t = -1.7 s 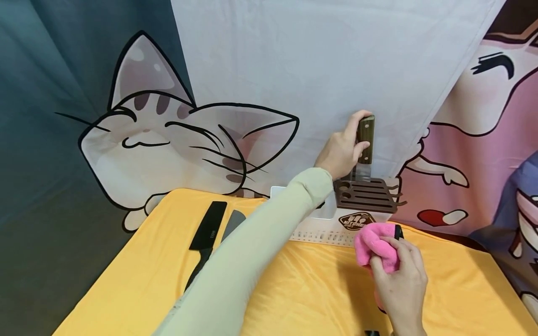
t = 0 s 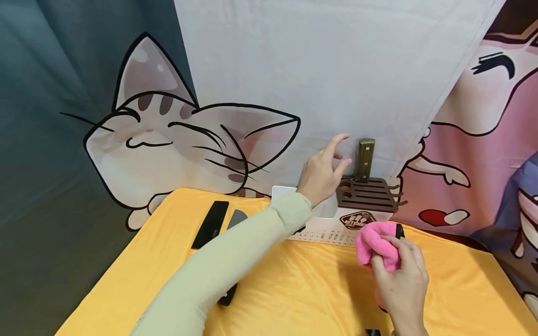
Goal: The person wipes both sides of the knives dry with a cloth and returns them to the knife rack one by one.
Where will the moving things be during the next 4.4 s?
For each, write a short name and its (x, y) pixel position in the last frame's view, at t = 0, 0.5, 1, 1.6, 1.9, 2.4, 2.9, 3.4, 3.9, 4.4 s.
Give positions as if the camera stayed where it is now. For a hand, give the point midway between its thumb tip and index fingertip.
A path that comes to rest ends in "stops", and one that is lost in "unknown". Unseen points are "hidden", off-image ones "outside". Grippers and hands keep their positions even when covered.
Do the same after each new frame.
black cleaver: (209, 231) (209, 231) (209, 231) (209, 231) (209, 231) (208, 230) (208, 231) (205, 229) (209, 225) (219, 211)
left hand: (349, 147) (315, 164) (260, 202) (217, 236) (210, 249) (206, 261) (201, 271) (194, 265) (195, 261) (204, 252)

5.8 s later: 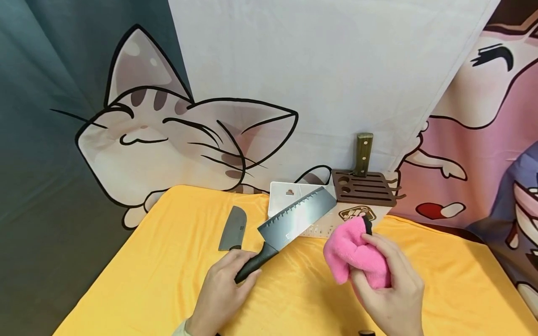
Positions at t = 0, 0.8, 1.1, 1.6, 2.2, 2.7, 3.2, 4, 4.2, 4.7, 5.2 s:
black cleaver: (288, 224) (313, 231) (330, 235) (335, 240) (335, 241) (345, 237) (316, 256) (324, 252) (322, 250) (316, 244) (315, 243)
pink cloth: (354, 253) (325, 264) (319, 265) (306, 270) (303, 269) (316, 259) (338, 248) (366, 244) (368, 244) (361, 247) (350, 254)
left hand: (259, 267) (278, 279) (286, 280) (284, 279) (287, 281) (292, 281) (291, 280) (288, 278) (285, 276) (281, 271) (280, 271)
right hand: (362, 251) (332, 264) (321, 267) (307, 268) (306, 267) (320, 255) (347, 246) (375, 241) (377, 241) (370, 247) (355, 256)

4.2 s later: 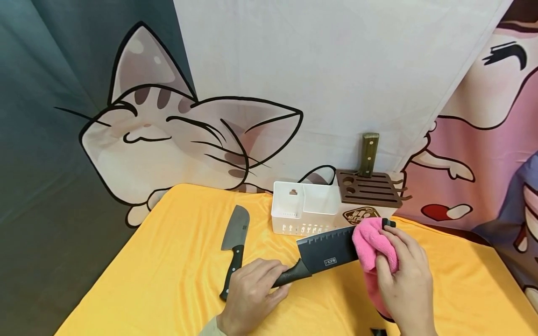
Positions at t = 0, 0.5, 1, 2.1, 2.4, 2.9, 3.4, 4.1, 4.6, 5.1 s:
black cleaver: (326, 251) (321, 246) (320, 244) (332, 241) (337, 241) (349, 242) (312, 260) (329, 257) (325, 253) (322, 248)
pink cloth: (373, 246) (366, 249) (355, 256) (318, 276) (314, 274) (316, 266) (333, 257) (366, 252) (379, 254) (392, 256)
left hand: (289, 277) (285, 272) (283, 272) (291, 276) (290, 278) (293, 281) (293, 281) (290, 279) (284, 276) (279, 272)
right hand: (382, 243) (375, 249) (360, 258) (320, 275) (313, 272) (319, 259) (339, 250) (377, 243) (392, 242) (408, 242)

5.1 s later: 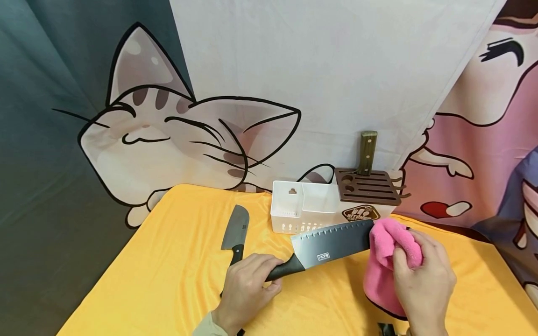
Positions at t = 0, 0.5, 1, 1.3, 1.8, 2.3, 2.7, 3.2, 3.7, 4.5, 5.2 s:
black cleaver: (321, 246) (318, 241) (316, 241) (313, 242) (313, 246) (306, 250) (323, 234) (324, 237) (328, 236) (305, 258) (320, 254)
pink cloth: (391, 254) (399, 250) (389, 248) (379, 247) (363, 249) (335, 256) (308, 268) (303, 269) (307, 265) (329, 252) (355, 244)
right hand: (407, 239) (420, 236) (407, 239) (394, 241) (372, 244) (340, 257) (314, 270) (303, 272) (307, 266) (333, 250) (362, 237)

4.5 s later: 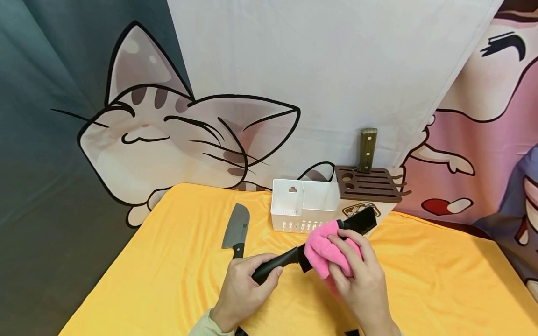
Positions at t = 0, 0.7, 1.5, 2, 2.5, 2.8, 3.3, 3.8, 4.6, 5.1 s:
black cleaver: (305, 257) (320, 252) (321, 246) (318, 239) (316, 234) (315, 231) (316, 230) (324, 231) (307, 255) (317, 254)
pink cloth: (329, 250) (355, 242) (367, 243) (355, 244) (338, 250) (328, 259) (318, 267) (310, 267) (330, 250) (349, 246)
left hand: (282, 268) (285, 268) (279, 265) (276, 262) (273, 260) (273, 259) (274, 260) (279, 263) (283, 267) (284, 269)
right hand: (333, 248) (362, 235) (375, 235) (360, 240) (345, 251) (333, 258) (317, 267) (313, 268) (337, 249) (357, 239)

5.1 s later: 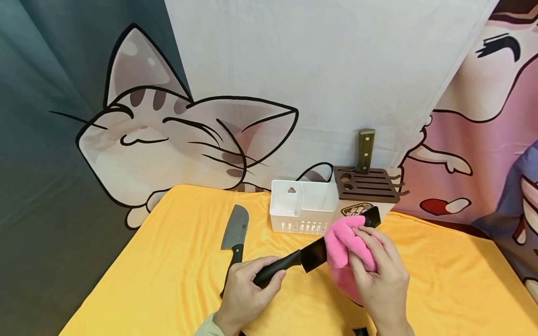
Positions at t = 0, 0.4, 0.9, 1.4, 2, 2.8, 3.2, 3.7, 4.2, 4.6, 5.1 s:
black cleaver: (316, 254) (322, 253) (323, 250) (320, 244) (317, 237) (314, 229) (314, 223) (310, 211) (323, 179) (333, 175) (343, 152)
pink cloth: (347, 246) (362, 245) (369, 244) (367, 245) (354, 246) (319, 269) stops
left hand: (283, 269) (284, 270) (283, 269) (279, 265) (276, 261) (272, 261) (270, 258) (264, 230) (282, 184) (298, 168) (322, 110)
right hand: (355, 239) (374, 234) (382, 232) (376, 237) (358, 243) (319, 270) stops

